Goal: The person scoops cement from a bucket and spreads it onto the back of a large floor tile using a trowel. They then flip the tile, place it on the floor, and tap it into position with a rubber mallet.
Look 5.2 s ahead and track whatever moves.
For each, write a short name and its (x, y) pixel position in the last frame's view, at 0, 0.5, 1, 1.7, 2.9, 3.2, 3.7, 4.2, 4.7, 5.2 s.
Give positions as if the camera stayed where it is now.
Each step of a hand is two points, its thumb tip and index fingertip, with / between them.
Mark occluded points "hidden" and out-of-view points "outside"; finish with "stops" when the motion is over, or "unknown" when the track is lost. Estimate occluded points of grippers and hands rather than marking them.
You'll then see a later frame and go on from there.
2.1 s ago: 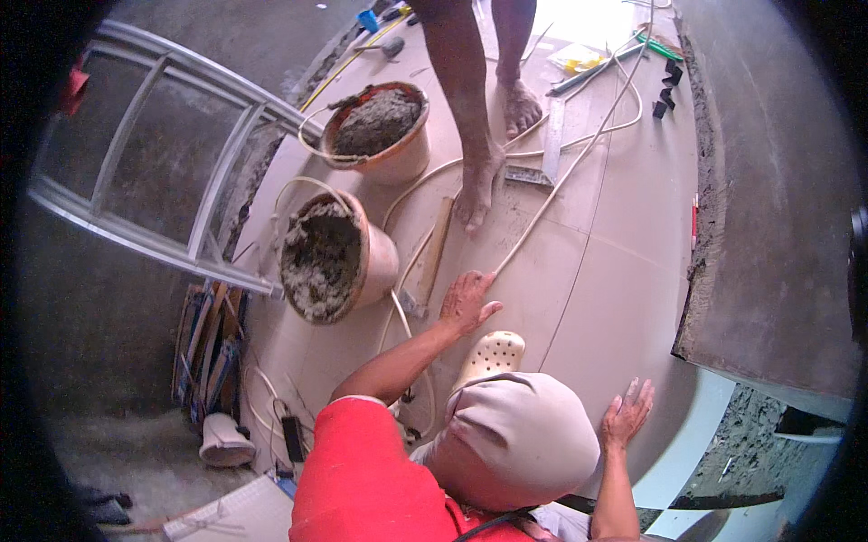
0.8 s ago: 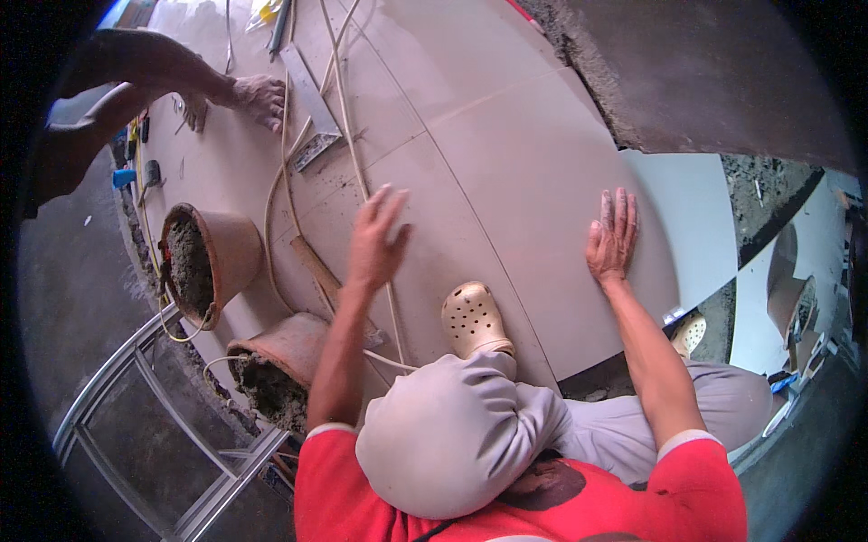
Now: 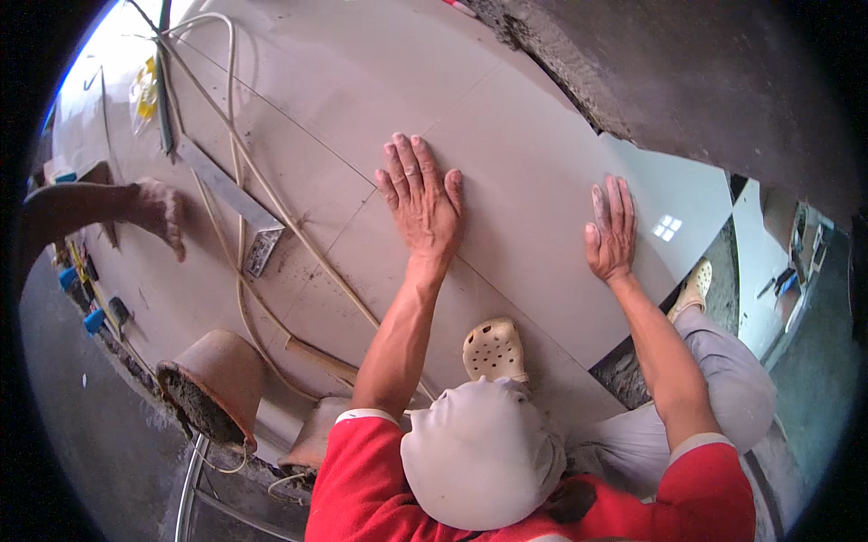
rubber mallet with wooden handle: (119, 316) (119, 316) (119, 316) (204, 224) (675, 227) (758, 319) (739, 311) (650, 276) (603, 250) (602, 247)
left hand: (455, 173)/(416, 139) (468, 178)/(423, 146) (445, 208)/(415, 172) (233, 226)/(203, 239) (579, 219)/(561, 171) (561, 203)/(534, 146) (565, 200)/(539, 148) (495, 158)/(446, 125) (465, 155)/(422, 124) (465, 152)/(423, 122)
right hand: (594, 224)/(600, 186) (595, 221)/(601, 182) (592, 214)/(598, 178) (589, 210)/(599, 177) (646, 253)/(647, 241) (712, 231)/(707, 221) (687, 229)/(678, 218) (631, 280)/(626, 274) (601, 270)/(601, 266) (601, 267)/(602, 262)

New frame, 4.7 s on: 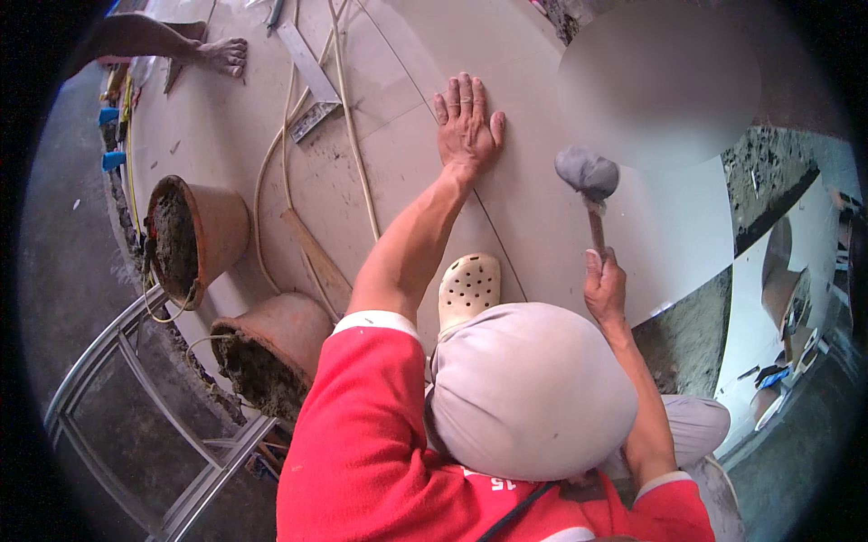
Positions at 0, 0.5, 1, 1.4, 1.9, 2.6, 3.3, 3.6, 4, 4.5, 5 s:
rubber mallet with wooden handle: (594, 201) (593, 201) (646, 256) (632, 266) (654, 298) (752, 332) (737, 309) (745, 320) (729, 312) (760, 307) (720, 303)
left hand: (499, 115)/(473, 80) (500, 113)/(475, 80) (516, 247)/(522, 170) (505, 246)/(515, 163) (496, 245)/(509, 164) (581, 262)/(626, 200) (589, 273)/(626, 200) stops
right hand: (590, 248)/(591, 252) (591, 251)/(593, 255) (627, 263)/(632, 251) (610, 287)/(619, 276) (638, 306)/(642, 305) (672, 324)/(665, 320) (661, 297)/(658, 308) (666, 305)/(663, 310) (653, 302)/(653, 311) (669, 303)/(666, 305) (644, 300)/(640, 309)

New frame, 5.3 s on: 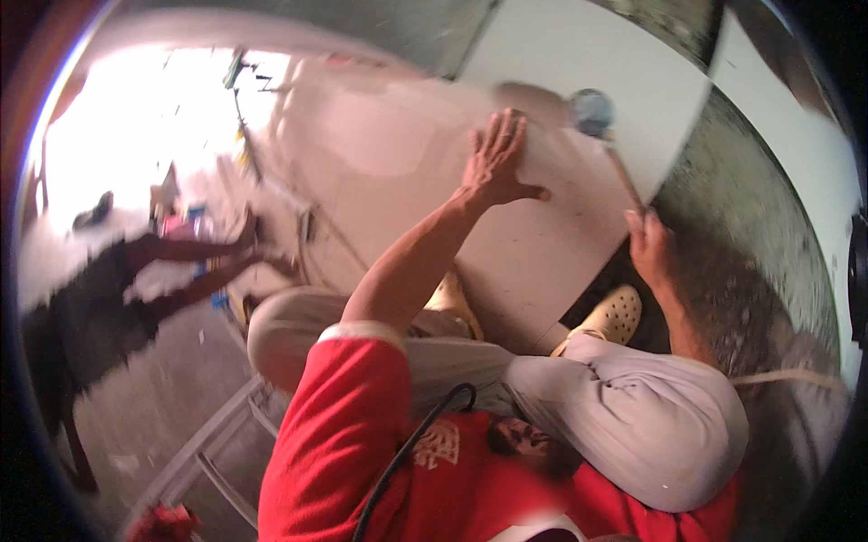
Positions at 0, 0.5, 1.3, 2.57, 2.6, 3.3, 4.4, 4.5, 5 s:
rubber mallet with wooden handle: (605, 142) (533, 130) (519, 150) (518, 177) (528, 179) (521, 175) (564, 164) (581, 173) (689, 197)
left hand: (544, 199)/(522, 118) (472, 182)/(408, 143) (425, 166)/(370, 140) (411, 208)/(360, 165) (411, 209)/(360, 165) (417, 189)/(365, 152) (478, 198)/(457, 141) (518, 271)/(531, 195) (522, 290)/(549, 229)
right hand: (625, 211)/(634, 222) (576, 183)/(583, 178) (555, 192)/(563, 188) (538, 231)/(545, 211) (537, 232)/(543, 211) (561, 226)/(578, 220) (601, 221)/(618, 225) (610, 226)/(626, 222) (653, 240)/(650, 233)

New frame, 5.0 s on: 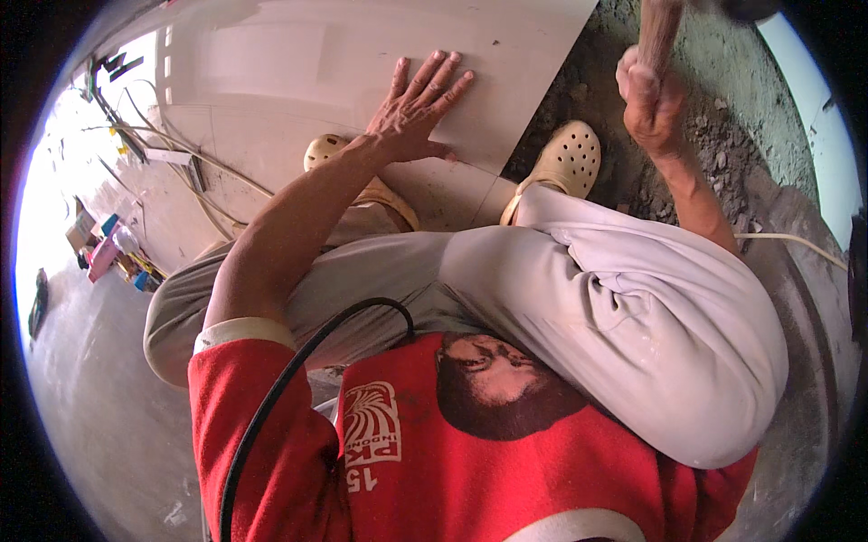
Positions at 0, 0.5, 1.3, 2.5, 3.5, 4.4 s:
rubber mallet with wooden handle: (662, 20) (596, 12) (612, 2) (541, 8) outside outside
left hand: (455, 154)/(472, 73) (463, 155)/(484, 74) (472, 153)/(497, 71) (468, 153)/(500, 69) (457, 118)/(433, 20) (505, 28)/outside
right hand: (620, 68)/(612, 61) (617, 49)/(624, 52) (633, 68)/(633, 64) (597, 66)/(615, 66) (572, 41)/(592, 55) (576, 0)/(597, 12)

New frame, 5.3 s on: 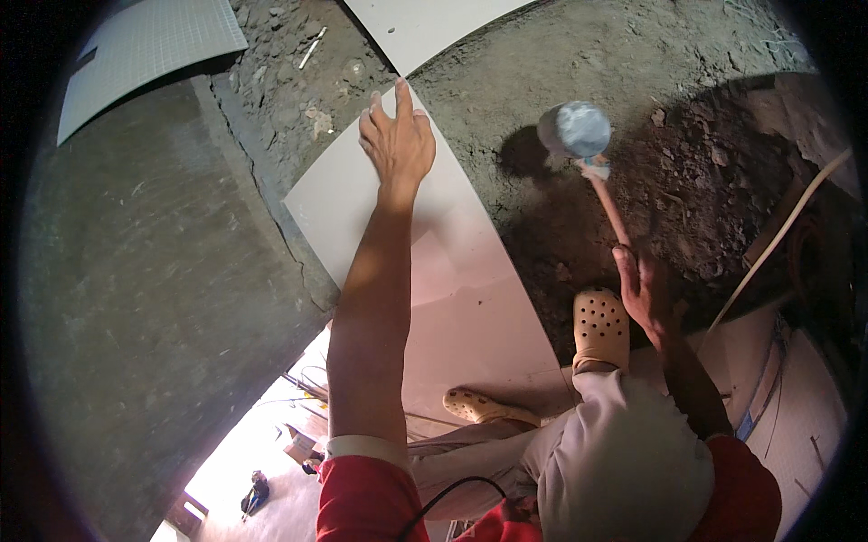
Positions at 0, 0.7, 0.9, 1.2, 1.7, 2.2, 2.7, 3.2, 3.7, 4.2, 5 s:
rubber mallet with wooden handle: (594, 167) (485, 195) (388, 247) (386, 239) (408, 227) (549, 184) (531, 219) (549, 199) (581, 182) (540, 212) (559, 193)
left hand: (418, 113)/(398, 81) (452, 245)/(393, 219) (471, 289)/(401, 271) (469, 284)/(397, 266) (469, 283)/(399, 267) (531, 268)/(457, 238) (529, 255)/(455, 227) (530, 257)/(452, 227) unknown
right hand: (619, 253)/(622, 254) (557, 246)/(574, 243) (491, 269)/(511, 251) (468, 257)/(484, 239) (481, 254)/(501, 242) (580, 265)/(568, 287) (569, 286)/(562, 310) (581, 279)/(574, 301) (603, 269)/(589, 287) (583, 274)/(580, 296) (590, 266)/(586, 292)

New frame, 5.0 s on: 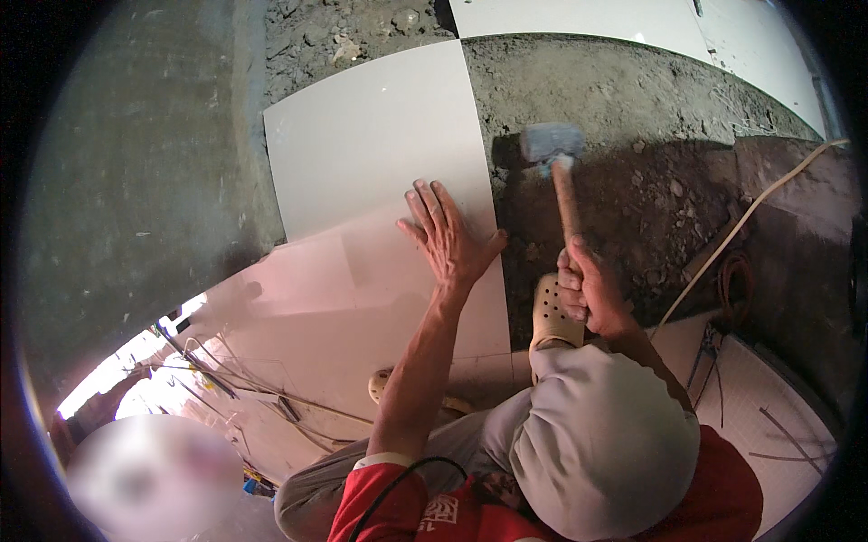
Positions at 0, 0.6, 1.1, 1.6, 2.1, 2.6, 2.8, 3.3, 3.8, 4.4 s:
rubber mallet with wooden handle: (560, 172) (547, 181) (529, 187) (592, 188) (591, 186) (590, 183) (571, 182) (535, 181) (547, 175) (391, 202)
left hand: (498, 234)/(432, 185) (497, 235)/(434, 185) (496, 234)/(434, 185) (502, 237)/(453, 196) (496, 239)/(442, 190) (497, 238)/(438, 193) unknown
right hand: (574, 239)/(563, 265) (555, 252)/(549, 275) (546, 258)/(542, 283) (583, 249)/(568, 265) (582, 238)/(568, 232) (587, 221)/(574, 227) (572, 225)/(559, 234) (549, 218)/(534, 230) (564, 208)/(552, 220) (435, 246)/(452, 259)

